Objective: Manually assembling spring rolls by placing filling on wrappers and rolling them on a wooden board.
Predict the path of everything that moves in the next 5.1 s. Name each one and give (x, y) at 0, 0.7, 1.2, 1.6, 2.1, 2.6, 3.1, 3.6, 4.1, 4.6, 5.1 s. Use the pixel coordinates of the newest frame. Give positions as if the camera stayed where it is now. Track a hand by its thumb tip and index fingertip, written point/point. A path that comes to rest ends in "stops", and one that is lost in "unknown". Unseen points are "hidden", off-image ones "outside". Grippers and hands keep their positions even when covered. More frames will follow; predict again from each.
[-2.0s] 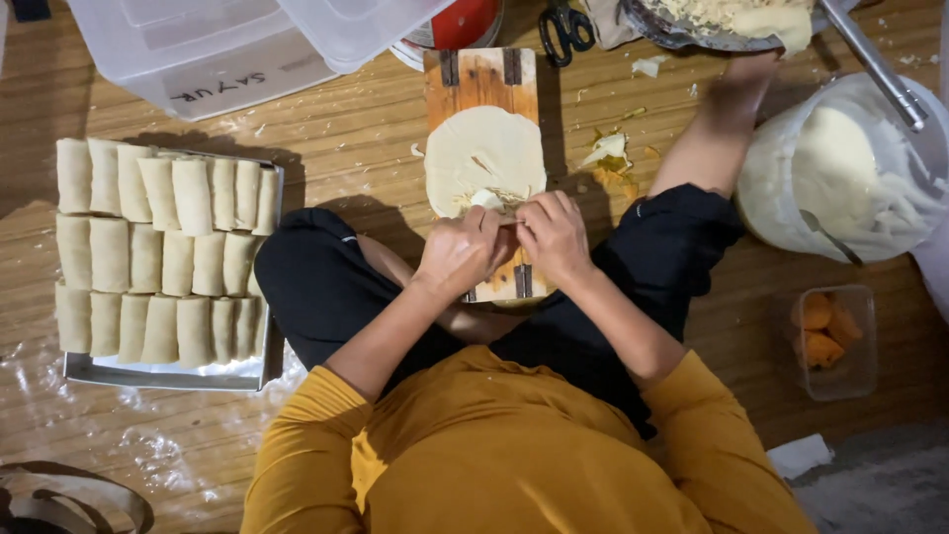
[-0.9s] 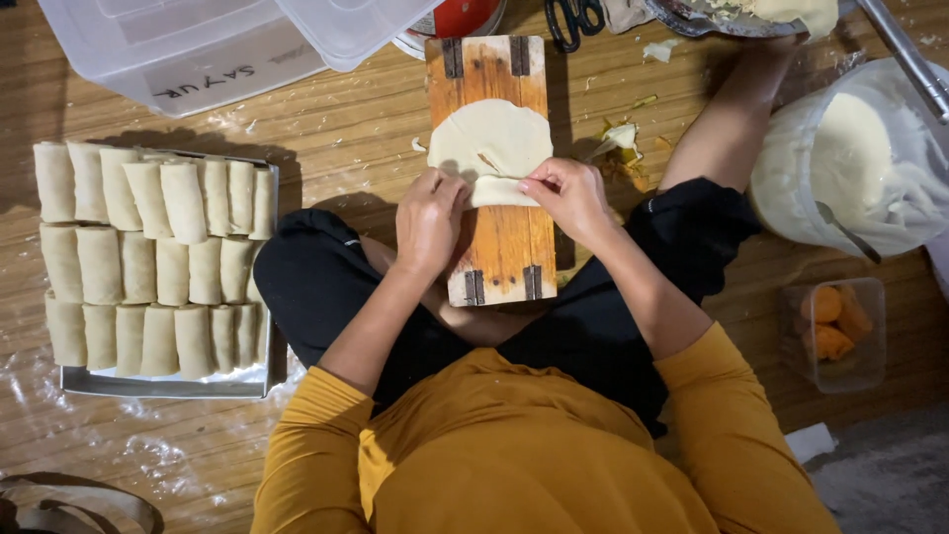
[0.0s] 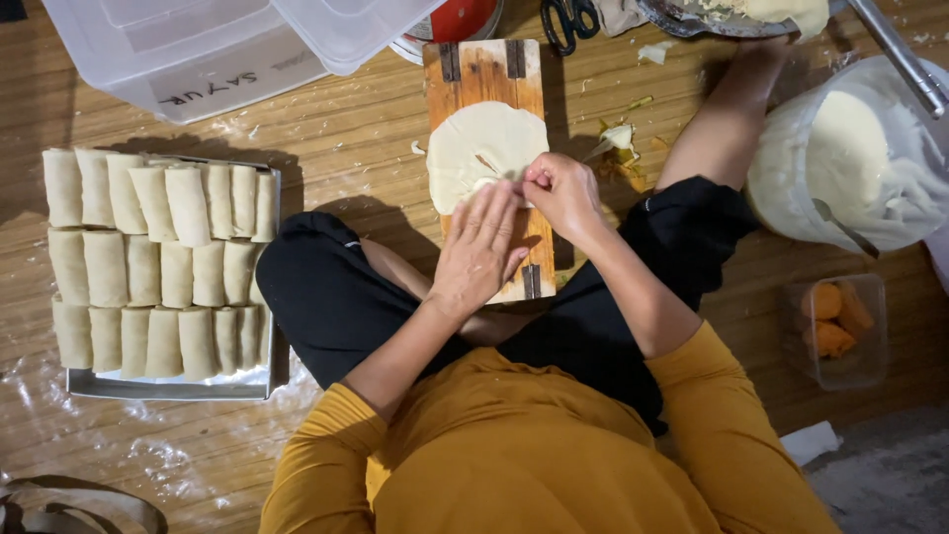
spring roll wrapper with filling: (486, 156) (487, 156) (485, 158) (461, 151) (471, 162) (469, 161) (460, 158) (465, 163) (470, 159) (481, 165) (485, 159)
left hand: (530, 251)/(514, 197) (534, 242)/(526, 198) (519, 209)/(521, 206) (495, 221)/(498, 163) (524, 222)/(505, 186) (453, 212)/(438, 204) (434, 204)/(426, 206) (473, 206)/(468, 199) (478, 211)/(468, 195) (484, 193)/(466, 150) (459, 195)/(456, 173)
right hand: (525, 189)/(528, 180) (545, 212)/(559, 192) (528, 271)/(543, 239) (495, 273)/(523, 246) (546, 257)/(555, 221) (476, 213)/(474, 212) (450, 208)/(453, 211) (451, 162)/(462, 133) (466, 157)/(468, 126) (540, 156)/(544, 146) (503, 147)/(502, 143)

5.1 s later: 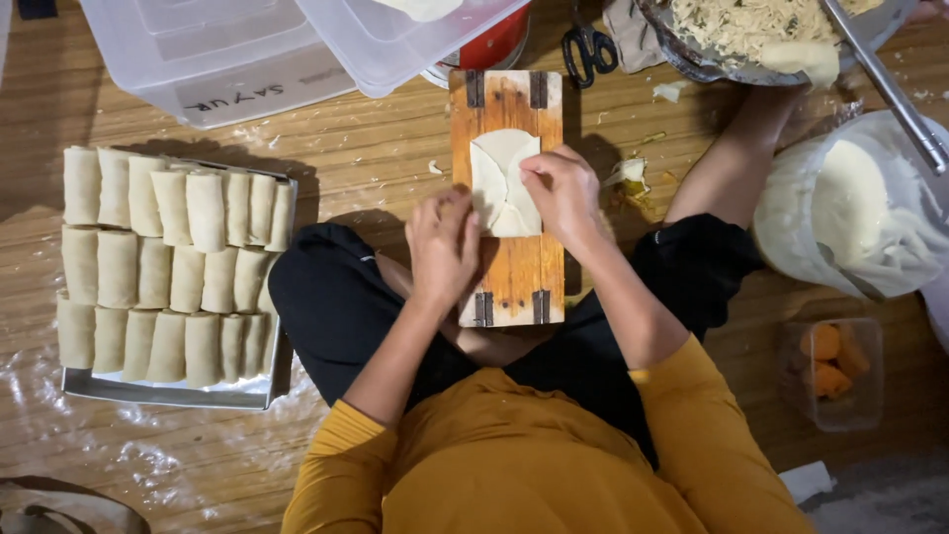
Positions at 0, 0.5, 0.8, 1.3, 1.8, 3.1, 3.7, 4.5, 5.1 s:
spring roll wrapper with filling: (506, 184) (497, 182) (497, 182) (508, 181) (506, 176) (509, 162) (507, 159) (516, 129) (508, 182)
left hand: (480, 217)/(478, 196) (498, 241)/(497, 221) (504, 240)/(496, 215) (499, 241)/(498, 218) (487, 207)/(489, 205) (490, 171)/(483, 169) (485, 192)/(487, 143) (505, 166)/(496, 121) (487, 174)/(481, 169)
right hand: (522, 174)/(522, 170) (494, 165)/(500, 170) (496, 165)/(499, 163) (529, 244)/(532, 216) (540, 205)/(542, 206) (535, 169)/(530, 162) (526, 189)/(529, 158) (519, 160)/(526, 120) (527, 173)/(532, 155)

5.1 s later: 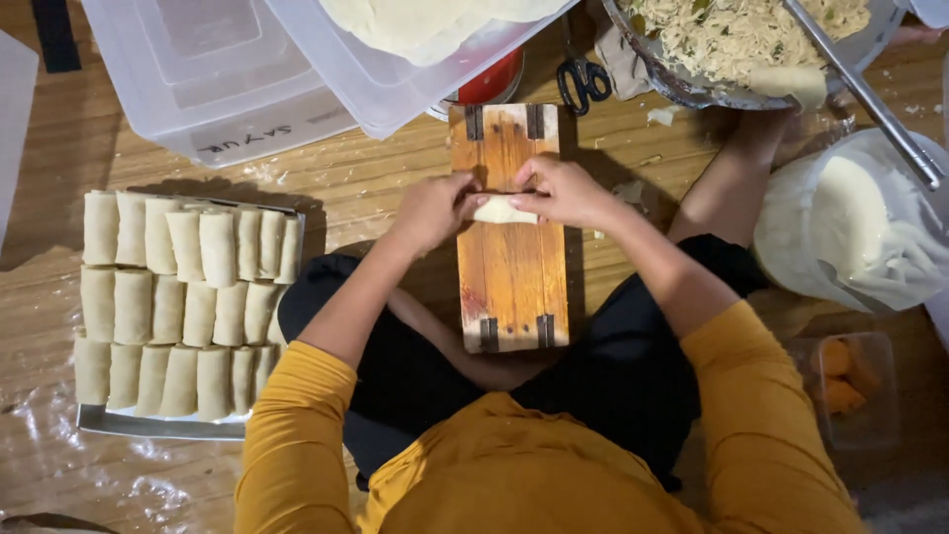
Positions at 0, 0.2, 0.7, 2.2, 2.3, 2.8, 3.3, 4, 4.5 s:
spring roll wrapper with filling: (503, 208) (504, 212) (492, 208) (505, 306) (504, 301) (502, 297) (508, 290) (501, 294) (501, 294)
left hand: (482, 200)/(476, 196) (479, 207)/(466, 172) (481, 226)/(480, 163) (500, 340)/(499, 300) (499, 331)/(500, 299) (496, 316)/(500, 287) (504, 311)/(490, 267) (482, 264)/(479, 244) (495, 276)/(496, 257)
right hand: (520, 198)/(525, 181) (512, 210)/(538, 184) (494, 238)/(492, 183) (512, 332)/(507, 286) (512, 324)/(508, 284) (503, 317)/(509, 280) (659, 181)/(653, 183) (631, 175)/(623, 174) (624, 190)/(623, 187)

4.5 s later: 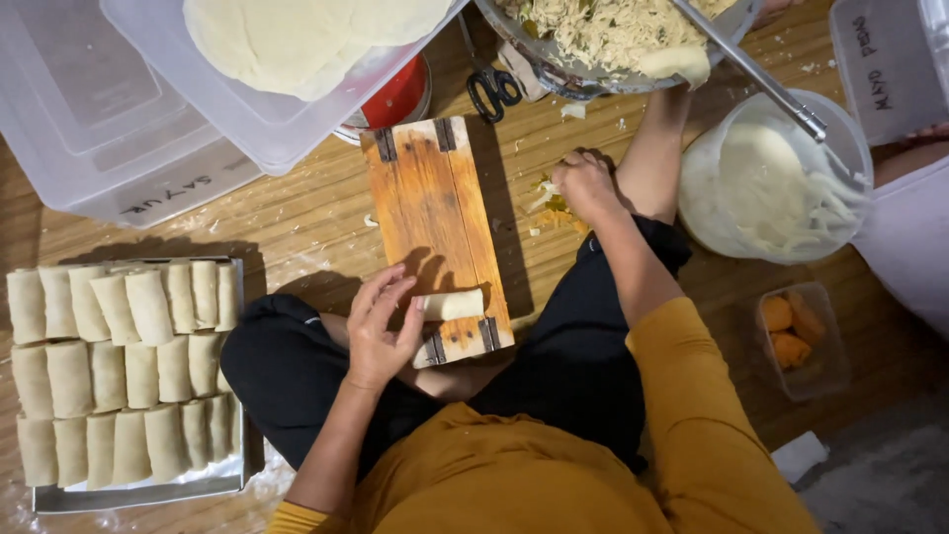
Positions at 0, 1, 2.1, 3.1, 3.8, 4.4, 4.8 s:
pale wrapper scrap: (547, 191) (531, 239) (523, 241) (532, 232) (524, 239) (550, 248) (550, 248)
small piece of wrapper: hidden hidden hidden hidden hidden (490, 241) (497, 264)
left hand: (420, 298)/(416, 279) (528, 251)/(521, 256) (517, 208)/(527, 224) (508, 226)/(488, 184) (501, 234)/(485, 190) (483, 250)/(464, 203) (497, 271)/(461, 210)
right hand: (560, 188)/(558, 185) (548, 242)/(558, 250) (536, 255)/(531, 247) (551, 245)/(544, 255) (548, 251)/(556, 266) (576, 216)/(582, 202) (499, 270)/(503, 262)

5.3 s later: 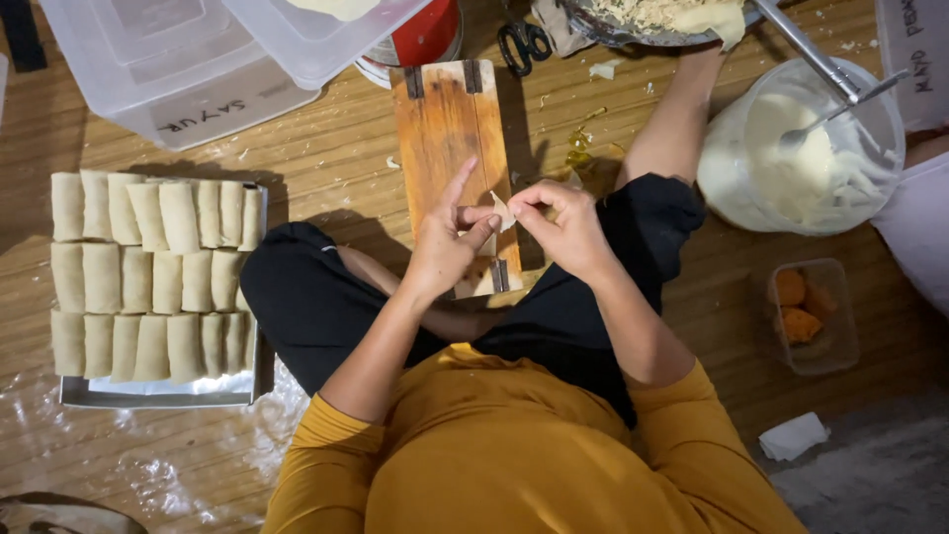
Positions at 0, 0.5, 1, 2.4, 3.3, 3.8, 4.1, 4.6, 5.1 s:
small piece of wrapper: (503, 212) (500, 236) (493, 241) hidden hidden hidden hidden hidden hidden
left hand: (494, 223)/(472, 158) (490, 245)/(469, 175) (486, 251)/(471, 176) (468, 265)/(448, 234) (464, 258)/(452, 254) (465, 266)/(452, 242) (464, 277)/(450, 235) (474, 276)/(476, 242) (463, 254)/(459, 217)
right hand: (512, 210)/(511, 211) (513, 235)/(507, 233) (499, 242)/(500, 230) (477, 260)/(484, 260) (463, 264)/(474, 245) (466, 267)/(474, 245) (468, 270)/(472, 242) (478, 272)/(480, 236) (478, 262)/(475, 232)

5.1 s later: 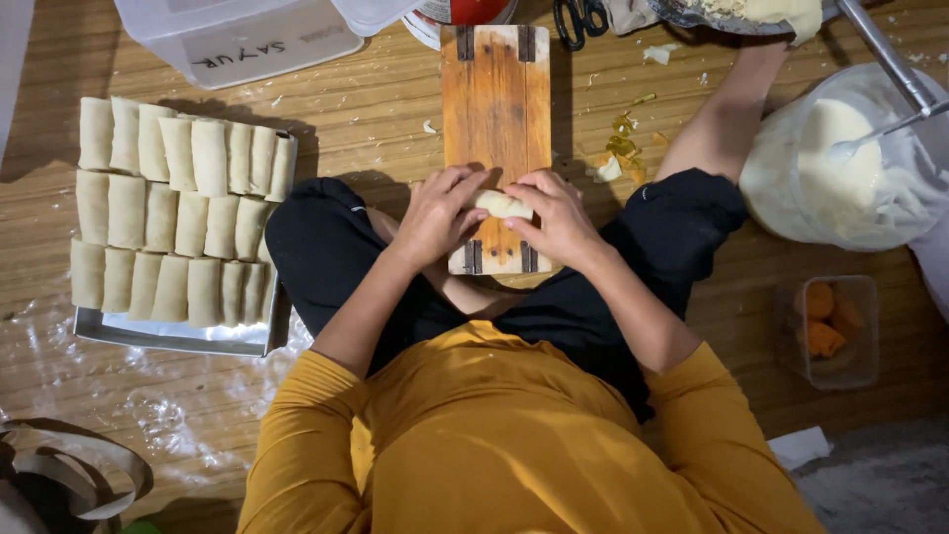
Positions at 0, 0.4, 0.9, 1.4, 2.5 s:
spring roll wrapper with filling: (503, 205) (503, 202) (498, 204) (498, 200) (170, 241)
left hand: (491, 215)/(491, 175) (493, 219)/(497, 186) (493, 210)/(493, 183) (494, 220)/(494, 167) (169, 267)/(161, 260)
right hand: (504, 225)/(505, 193) (509, 213)/(503, 186) (500, 218)/(491, 188) (497, 220)/(496, 179) (189, 225)/(187, 202)

